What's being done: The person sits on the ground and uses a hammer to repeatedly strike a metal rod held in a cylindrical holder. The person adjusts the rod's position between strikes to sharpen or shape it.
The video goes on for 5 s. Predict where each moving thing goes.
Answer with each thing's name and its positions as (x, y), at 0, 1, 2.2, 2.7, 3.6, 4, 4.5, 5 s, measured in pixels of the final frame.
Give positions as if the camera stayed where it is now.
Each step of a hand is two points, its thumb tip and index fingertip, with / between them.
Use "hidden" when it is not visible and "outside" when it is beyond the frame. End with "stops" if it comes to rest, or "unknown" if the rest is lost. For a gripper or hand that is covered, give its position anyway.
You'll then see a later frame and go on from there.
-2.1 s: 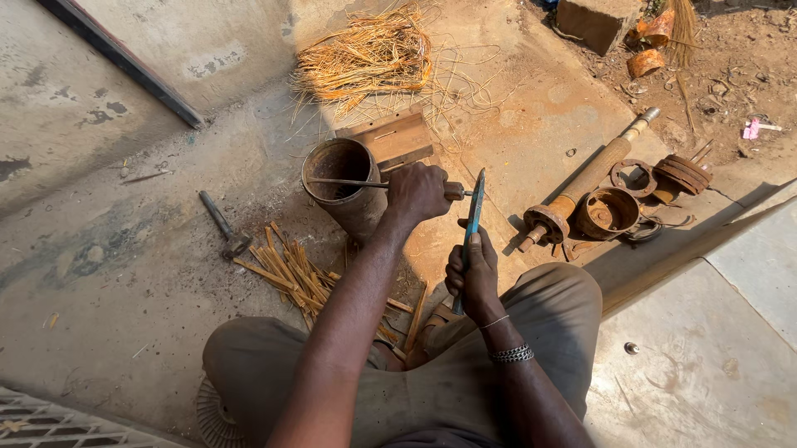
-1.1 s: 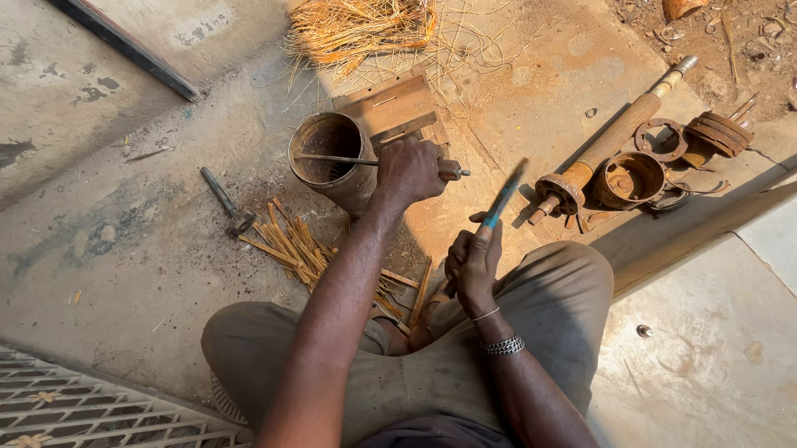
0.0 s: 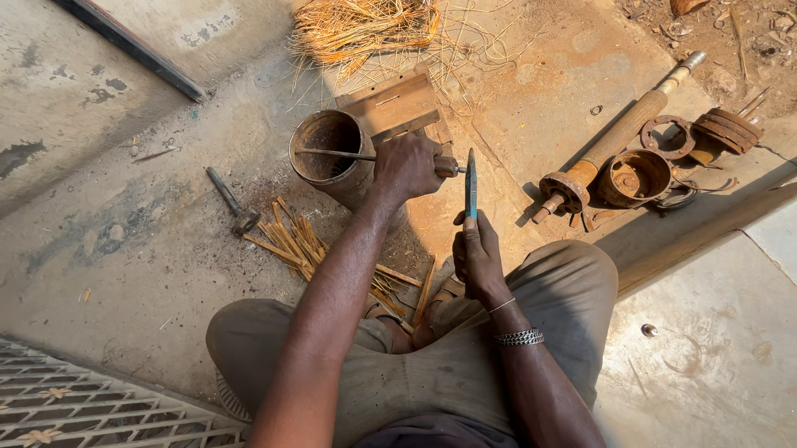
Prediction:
blue metal chisel: (471, 218) (482, 230) (458, 230) (461, 229) (460, 228) (460, 229) (465, 230) (473, 230)
left hand: (449, 171)/(433, 165) (453, 174)/(436, 166) (445, 190)/(438, 180) (449, 192)/(432, 189) (446, 191)/(433, 185) (447, 191)/(435, 185) (444, 190)/(440, 178) (446, 185)/(443, 163)
right hand: (467, 217)/(455, 226) (475, 224)/(470, 232) (459, 230)/(442, 232) (464, 224)/(447, 228) (461, 224)/(446, 230) (463, 223)/(446, 228) (464, 225)/(450, 232) (482, 222)/(463, 235)

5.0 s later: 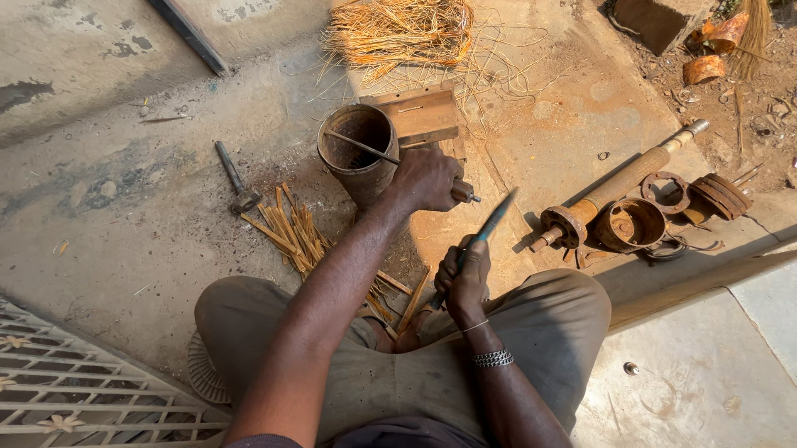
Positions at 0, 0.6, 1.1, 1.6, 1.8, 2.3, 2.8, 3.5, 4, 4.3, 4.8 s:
blue metal chisel: (476, 245) (466, 238) (475, 229) (484, 227) (521, 225) (521, 216) (497, 214) (500, 214) (520, 233) (513, 240) (493, 237)
left hand: (455, 199)/(455, 177) (463, 190)/(453, 176) (463, 184)/(449, 177) (463, 176)/(450, 169) (465, 174)/(452, 166) (462, 175)/(451, 163) (462, 172)/(447, 166) (464, 174)/(449, 172) (458, 191)/(440, 182) (449, 192)/(441, 184) (451, 196)/(448, 180)
right hand: (486, 239)/(464, 249) (464, 235)/(450, 249) (474, 224)/(460, 239) (485, 221)/(474, 238) (539, 219)/(512, 220) (531, 209)/(505, 212) (500, 208)/(476, 221) (503, 210)/(482, 222) (526, 229)/(501, 232) (519, 239)/(497, 242) (489, 235)/(472, 244)

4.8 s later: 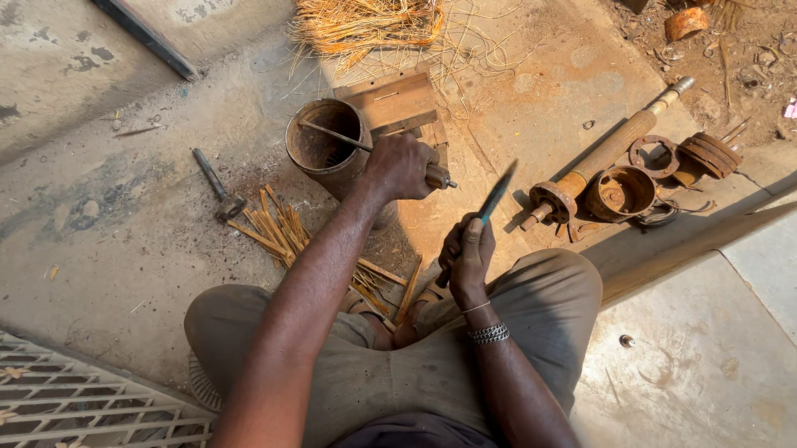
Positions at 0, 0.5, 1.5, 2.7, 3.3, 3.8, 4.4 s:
blue metal chisel: (479, 221) (463, 223) (480, 210) (466, 208) (473, 205) (466, 203) (479, 202)
left hand: (435, 183)/(431, 167) (437, 169)/(425, 164) (441, 161)/(426, 151) (442, 164)/(423, 158) (439, 163)/(425, 154) (441, 167)/(414, 159) (432, 165)/(413, 154)
right hand: (475, 221)/(460, 231) (459, 218)/(452, 235) (495, 203)/(469, 208) (467, 205)/(452, 222) (473, 202)/(460, 220) (466, 202)/(453, 220) (483, 199)/(464, 214)

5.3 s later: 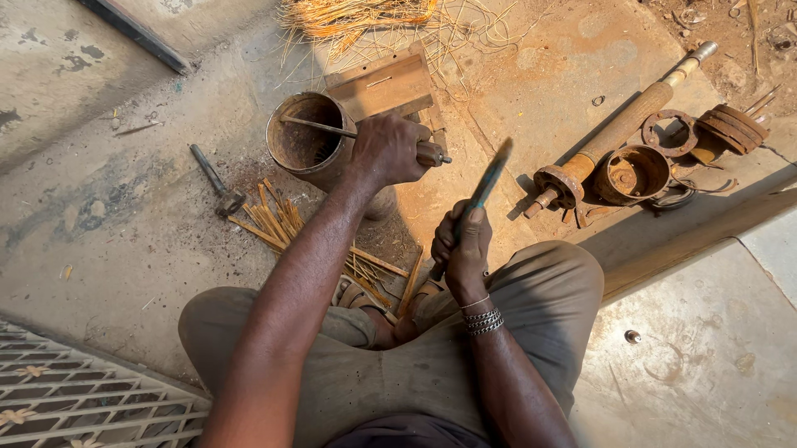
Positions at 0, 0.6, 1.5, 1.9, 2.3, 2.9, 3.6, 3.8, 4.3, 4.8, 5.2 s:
blue metal chisel: (473, 209) (465, 207) (458, 205) (494, 199) (485, 197) (499, 210) (465, 200) (453, 202) (484, 203) (498, 199) (451, 202)
left hand: (433, 156)/(416, 150) (429, 161)/(420, 159) (421, 169)/(425, 151) (422, 168)/(423, 150) (421, 170)/(418, 153) (427, 159)/(415, 153) (428, 162)/(419, 147) (426, 164)/(414, 152) (417, 161)/(409, 150) (422, 158)/(403, 149) (418, 153)/(404, 150)
right hand: (484, 207)/(458, 215) (469, 210)/(453, 224) (457, 204)/(445, 223) (503, 199)/(476, 208) (492, 194)/(470, 206) (511, 209)/(480, 209) (467, 200)/(446, 206) (449, 199)/(433, 207) (500, 198)/(470, 198) (506, 195)/(482, 199) (428, 205)/(436, 203)

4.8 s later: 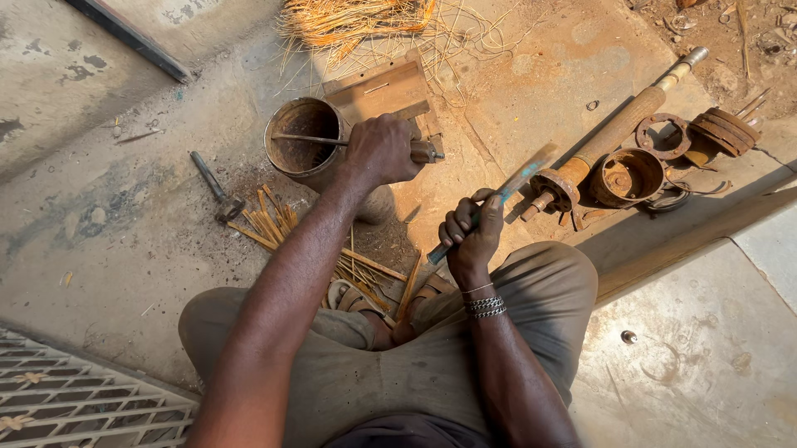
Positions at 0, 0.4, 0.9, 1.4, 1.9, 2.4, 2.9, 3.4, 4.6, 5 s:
wooden-handled screwdriver: (354, 144) (353, 144) (354, 149) (355, 147) (355, 146) (433, 190) (507, 212) (503, 215) (497, 224) (475, 226)
blue metal chisel: (493, 202) (447, 205) (476, 197) (448, 205) (492, 208) (484, 189) (530, 205) (527, 209) (517, 217) (493, 212)
left hand: (419, 162)/(400, 153) (415, 157)/(401, 154) (416, 165)/(402, 158) (422, 162)/(410, 153) (415, 166)/(405, 154) (502, 236)/(487, 221) (389, 173)/(368, 137) (340, 157)/(333, 150) (344, 154)/(337, 153) (378, 184)/(348, 130)
right hand: (501, 198)/(478, 202) (425, 208)/(433, 206) (456, 200)/(455, 200) (425, 209)/(432, 203) (472, 200)/(474, 201) (471, 205)/(455, 188) (509, 204)/(509, 191) (509, 200)/(510, 193) (504, 203)/(504, 197) (476, 205)/(473, 196)

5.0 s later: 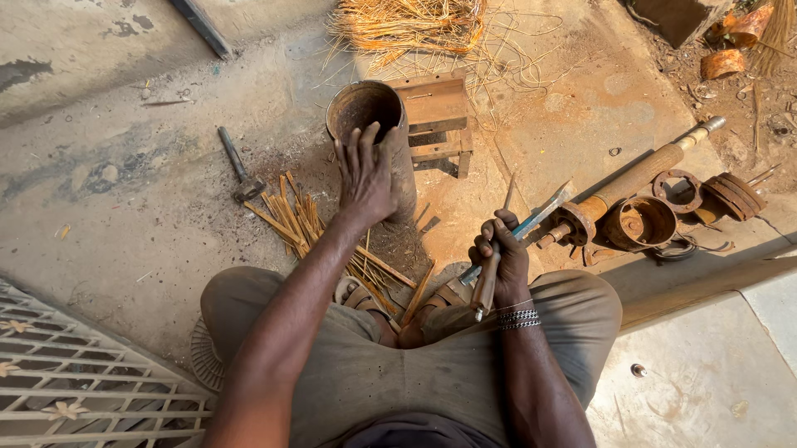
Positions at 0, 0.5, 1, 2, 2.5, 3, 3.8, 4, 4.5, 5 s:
wooden-handled screwdriver: (497, 244) (472, 253) (402, 153) (401, 146) (408, 141) stops
blue metal chisel: (517, 233) (485, 219) (471, 235) (515, 233) (463, 233) (462, 229) (485, 224) (513, 218) (484, 216) (471, 220)
left hand: (408, 188)/(391, 132) (487, 302)/(510, 284) (454, 189)/(454, 178) (452, 190)/(460, 176) (458, 182)/(455, 175) (460, 181)/(450, 176) (461, 176)/(457, 170) stops
right hand: (501, 224)/(499, 215) (483, 220)/(459, 215) (464, 228)/(466, 230) (522, 239)/(498, 222) (472, 232)/(447, 241) (473, 226)/(445, 242) (499, 223)/(469, 234) (522, 223)/(492, 218) (491, 220)/(461, 225) (477, 218)/(451, 233)

